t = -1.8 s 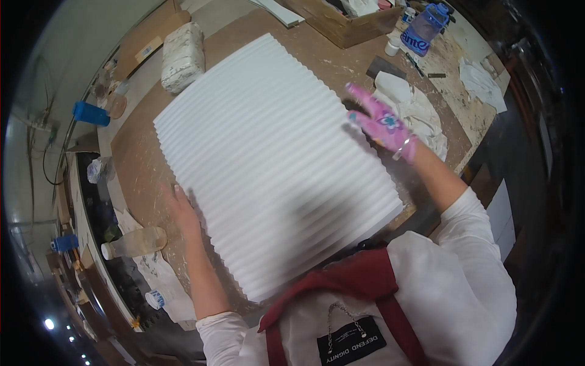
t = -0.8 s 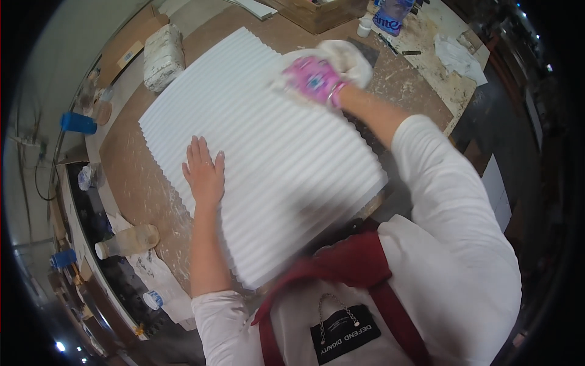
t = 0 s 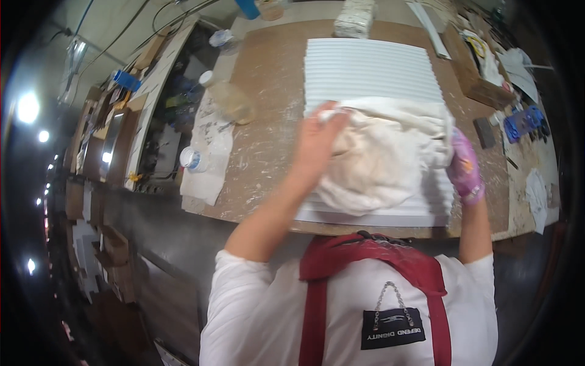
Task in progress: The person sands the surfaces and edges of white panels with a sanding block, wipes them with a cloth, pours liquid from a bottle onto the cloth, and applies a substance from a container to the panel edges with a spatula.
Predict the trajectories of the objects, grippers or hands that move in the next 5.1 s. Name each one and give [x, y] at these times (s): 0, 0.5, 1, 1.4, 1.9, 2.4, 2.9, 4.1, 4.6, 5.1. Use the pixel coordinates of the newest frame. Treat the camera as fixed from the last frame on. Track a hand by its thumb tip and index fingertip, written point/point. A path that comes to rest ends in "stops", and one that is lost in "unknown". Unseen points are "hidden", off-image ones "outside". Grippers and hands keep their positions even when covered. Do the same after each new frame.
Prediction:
stained white cloth: [382, 154] [251, 197] [215, 186] [270, 155] [321, 102] [308, 121] [308, 125] [324, 87] [419, 128] [472, 154]
clear bottle of yellowish liquid with white cap: [229, 98] [229, 98] [229, 98] [229, 98] [266, 101] [247, 113] [234, 127] [222, 76] [225, 86] [225, 86]
left hand: [336, 114]/[331, 105] [199, 165]/[204, 161] [199, 172]/[209, 161] [219, 123]/[199, 111] [256, 119]/[253, 88] [235, 115]/[259, 92] [232, 129]/[259, 111] [235, 85]/[216, 67] [289, 181]/[281, 139] [316, 222]/[318, 173]
right hand: [444, 146]/[443, 130] [282, 198]/[261, 174] [244, 186]/[232, 176] [277, 142]/[262, 137] [339, 88]/[325, 84] [326, 104]/[309, 105] [324, 106]/[306, 106] [346, 63]/[323, 62] [405, 152]/[414, 126] [452, 153]/[452, 150]

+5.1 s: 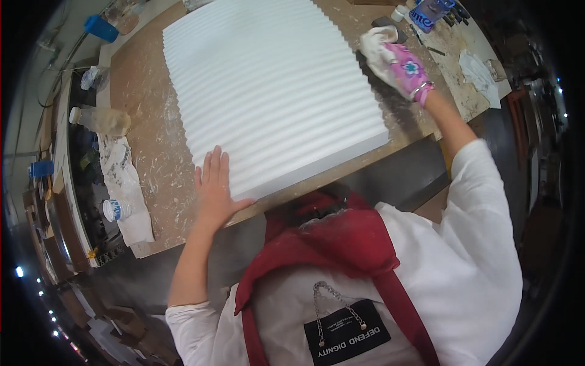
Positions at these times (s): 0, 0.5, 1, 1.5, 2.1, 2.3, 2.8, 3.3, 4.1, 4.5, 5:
stained white cloth: [382, 57] [393, 59] [401, 88] [386, 92] [186, 157] [189, 157] [168, 142] [196, 106] [204, 48] [147, 100] [147, 87]
right hand: [358, 65]/[357, 62] [381, 67]/[379, 63] [394, 103]/[393, 87] [395, 108]/[390, 92] [216, 174]/[191, 166] [227, 165]/[199, 160] [208, 144]/[185, 122] [214, 138]/[192, 122] [309, 82]/[302, 58] [306, 81]/[297, 57] [300, 41]/[299, 21]

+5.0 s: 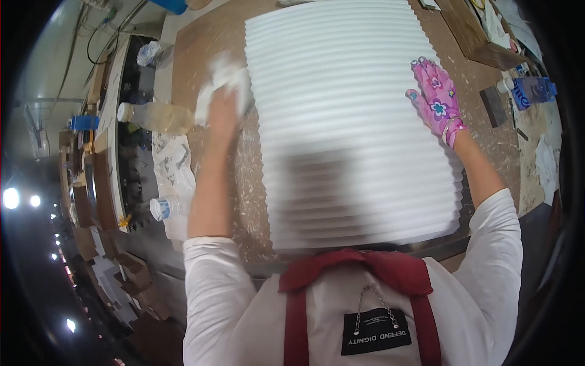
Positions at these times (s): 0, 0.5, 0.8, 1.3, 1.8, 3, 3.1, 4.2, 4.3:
stained white cloth: [225, 87] [269, 60] [327, 25] [254, 25] [216, 44] [200, 39] [200, 31] outside outside
left hand: [242, 87]/[237, 78] [290, 71]/[279, 55] [357, 44]/[345, 27] [276, 14]/[263, 12] [224, 31]/[217, 33] [216, 33]/[215, 25] [194, 23]/[190, 21] [272, 24]/[267, 16] [267, 25]/[262, 17]
right hand: [413, 90]/[418, 64] [414, 91]/[419, 66] [415, 93]/[419, 66] [416, 94]/[417, 66] [419, 96]/[419, 66] [362, 18]/[368, 2] [361, 18]/[368, 1] [416, 2]/outside [352, 3]/outside

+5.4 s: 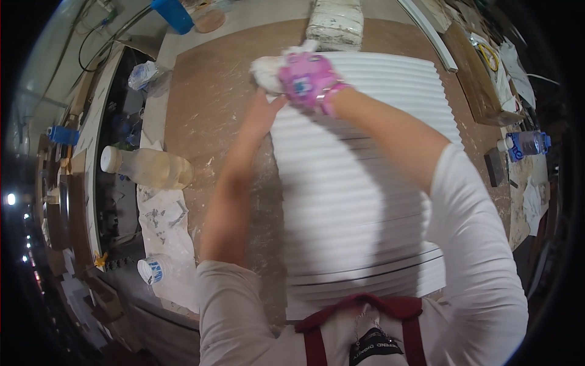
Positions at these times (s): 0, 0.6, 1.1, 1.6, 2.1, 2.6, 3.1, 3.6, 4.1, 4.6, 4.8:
stained white cloth: [279, 73] [309, 65] [353, 61] [419, 162] [402, 195] [402, 201] [398, 202] [391, 183] [459, 115] [372, 74] [280, 75]
clear bottle of yellowish liquid with white cap: [149, 167] [149, 167] [149, 167] [149, 167] [206, 145] [328, 166] [328, 187] [176, 130] [160, 151] stops
left hand: [287, 95]/[271, 80] [288, 95]/[270, 78] [290, 93]/[278, 80] [169, 195]/[130, 190] [220, 168]/[188, 140] [279, 175]/[334, 141] [283, 198]/[328, 162] [202, 147]/[166, 125] [230, 170]/[203, 153] [275, 79]/[273, 68] [268, 78]/[271, 72]
right hand: [300, 86]/[302, 82] [308, 72]/[316, 73] [360, 67]/[359, 61] [422, 148]/[409, 136] [418, 184]/[395, 161] [425, 174]/[397, 166] [419, 175]/[394, 171] [422, 147]/[393, 143] [480, 97]/[460, 84] [375, 81]/[370, 73] [304, 77]/[303, 72]

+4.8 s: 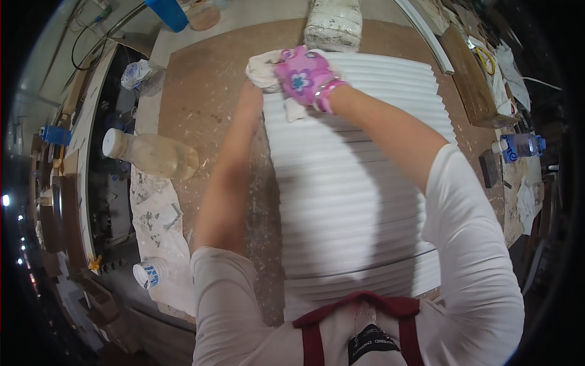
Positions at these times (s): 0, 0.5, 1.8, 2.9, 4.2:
stained white cloth: [276, 75] [272, 68] [408, 78] [453, 95] [355, 54]
left hand: [263, 77]/[266, 72] [263, 77]/[264, 76] [264, 65]/[250, 56] [281, 68]/[277, 54] [279, 70]/[275, 55]
right hand: [300, 77]/[299, 72] [286, 72]/[286, 64] [405, 62]/[402, 62] [447, 87]/[446, 81] [349, 68]/[348, 57]

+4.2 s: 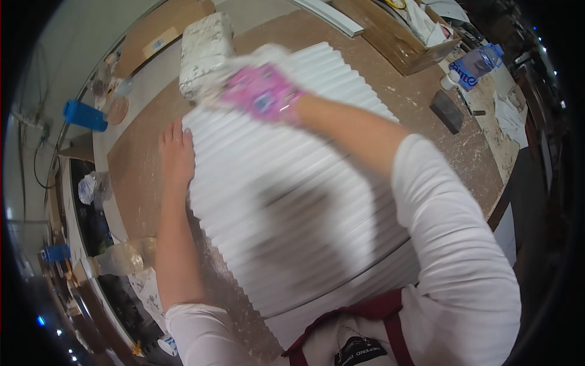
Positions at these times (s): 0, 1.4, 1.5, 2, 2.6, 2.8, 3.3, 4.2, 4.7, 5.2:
stained white cloth: [239, 81] [368, 46] [396, 62] [373, 66] [405, 84] [308, 109] [346, 128] [439, 123] [422, 130] [414, 133]
left hand: [187, 132]/[179, 119] [194, 127]/[183, 114] [192, 128]/[179, 114] [230, 139]/[216, 120] [230, 134]/[215, 116] unknown
right hand: [240, 98]/[235, 87] [351, 46]/[350, 48] [357, 37]/[352, 32] [369, 86]/[360, 73] [373, 72]/[366, 57] [308, 127]/[293, 112] [349, 127]/[340, 113] [412, 95]/[407, 88] [410, 118]/[395, 111] [413, 141]/[405, 124]

